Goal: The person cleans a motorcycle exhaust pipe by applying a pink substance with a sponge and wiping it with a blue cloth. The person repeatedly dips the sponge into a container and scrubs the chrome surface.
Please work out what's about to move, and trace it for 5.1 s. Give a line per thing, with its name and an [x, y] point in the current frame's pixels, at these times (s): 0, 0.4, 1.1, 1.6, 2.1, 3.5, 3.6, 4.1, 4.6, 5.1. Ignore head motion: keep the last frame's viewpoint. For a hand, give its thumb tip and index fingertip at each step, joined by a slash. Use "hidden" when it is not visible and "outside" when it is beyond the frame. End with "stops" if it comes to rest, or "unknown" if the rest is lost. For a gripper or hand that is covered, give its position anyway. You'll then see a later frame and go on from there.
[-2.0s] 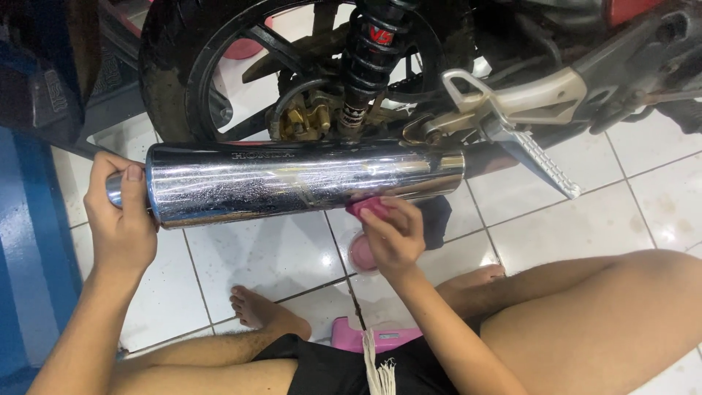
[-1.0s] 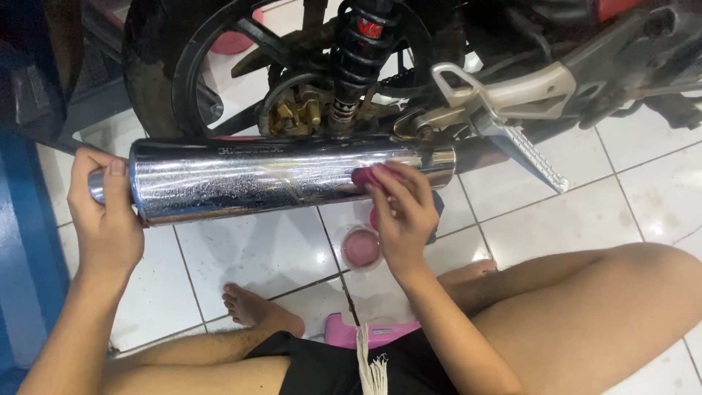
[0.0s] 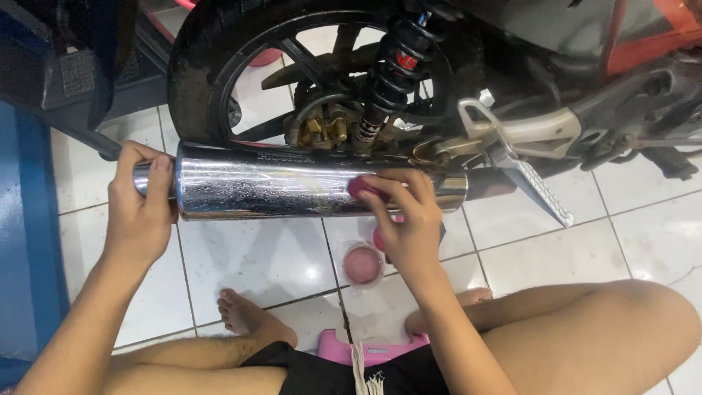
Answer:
small magenta sponge: [365, 188] [349, 183] [361, 174] [323, 186] [333, 187] [322, 179] [322, 178] [331, 182] [335, 181] [296, 180]
right hand: [366, 189]/[368, 178] [359, 188]/[353, 166] [361, 177]/[354, 159] [329, 194]/[315, 168] [348, 193]/[327, 173] [315, 204]/[317, 172] [308, 204]/[311, 176] [328, 195]/[329, 157] [332, 194]/[330, 159] [297, 191]/[289, 159]

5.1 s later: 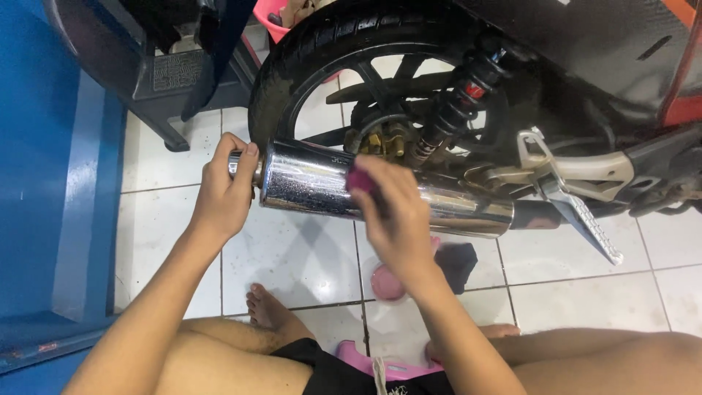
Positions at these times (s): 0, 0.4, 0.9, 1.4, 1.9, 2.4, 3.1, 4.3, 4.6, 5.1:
small magenta sponge: [361, 180] [363, 179] [365, 193] [365, 165] [320, 173] [328, 168] [281, 175] [296, 174] [306, 191] [299, 194]
right hand: [359, 191]/[360, 160] [361, 194]/[360, 162] [360, 201]/[357, 171] [357, 183]/[352, 155] [325, 189]/[311, 158] [326, 180]/[315, 150] [280, 189]/[257, 160] [291, 183]/[286, 156] [299, 198]/[297, 176] [286, 209]/[288, 186]

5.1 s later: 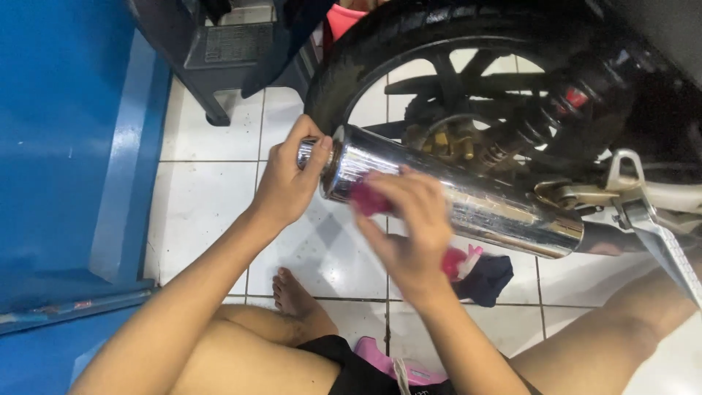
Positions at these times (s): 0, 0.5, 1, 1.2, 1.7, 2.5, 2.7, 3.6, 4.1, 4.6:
small magenta sponge: [370, 195] [352, 204] [375, 209] [409, 194] [399, 213] [433, 222] [437, 221] [460, 231] [475, 222] [487, 226]
left hand: [327, 138]/[323, 157] [326, 139]/[323, 158] [328, 137]/[324, 157] [326, 138]/[324, 157] [328, 140]/[323, 157] [324, 140]/[320, 157] [323, 140]/[319, 155] [315, 137]/[315, 150] [313, 137]/[312, 150] [320, 138]/[316, 153]
right hand: [351, 208]/[363, 186] [347, 210]/[353, 186] [370, 220]/[376, 195] [396, 204]/[410, 180] [389, 224]/[403, 203] [421, 225]/[449, 210] [420, 227]/[444, 215] [450, 233]/[472, 226] [462, 227]/[486, 214] [483, 234]/[497, 220]

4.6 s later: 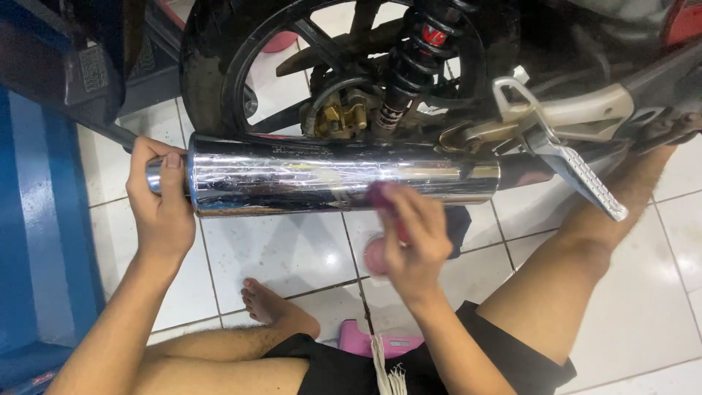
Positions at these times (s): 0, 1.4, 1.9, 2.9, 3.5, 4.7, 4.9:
small magenta sponge: [382, 196] [403, 217] [443, 214] [434, 217] [372, 219] [335, 223] [335, 226]
right hand: [383, 204]/[387, 188] [404, 220]/[410, 213] [436, 216]/[445, 214] [431, 216]/[442, 213] [374, 219]/[382, 215] [335, 221]/[334, 224] [334, 223]/[333, 225]

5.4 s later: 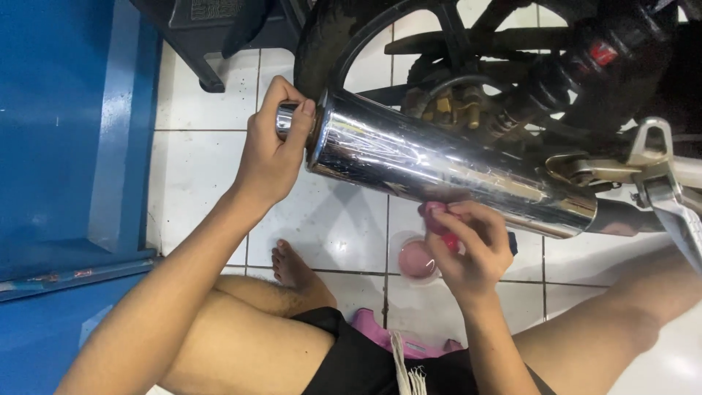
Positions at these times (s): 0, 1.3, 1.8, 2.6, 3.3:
small magenta sponge: [435, 216] [323, 188] [330, 188] [415, 209] [439, 216]
right hand: [435, 213]/[436, 210] [323, 184]/[330, 180] [332, 186]/[345, 189] [398, 207]/[427, 214] [429, 212]/[456, 222]

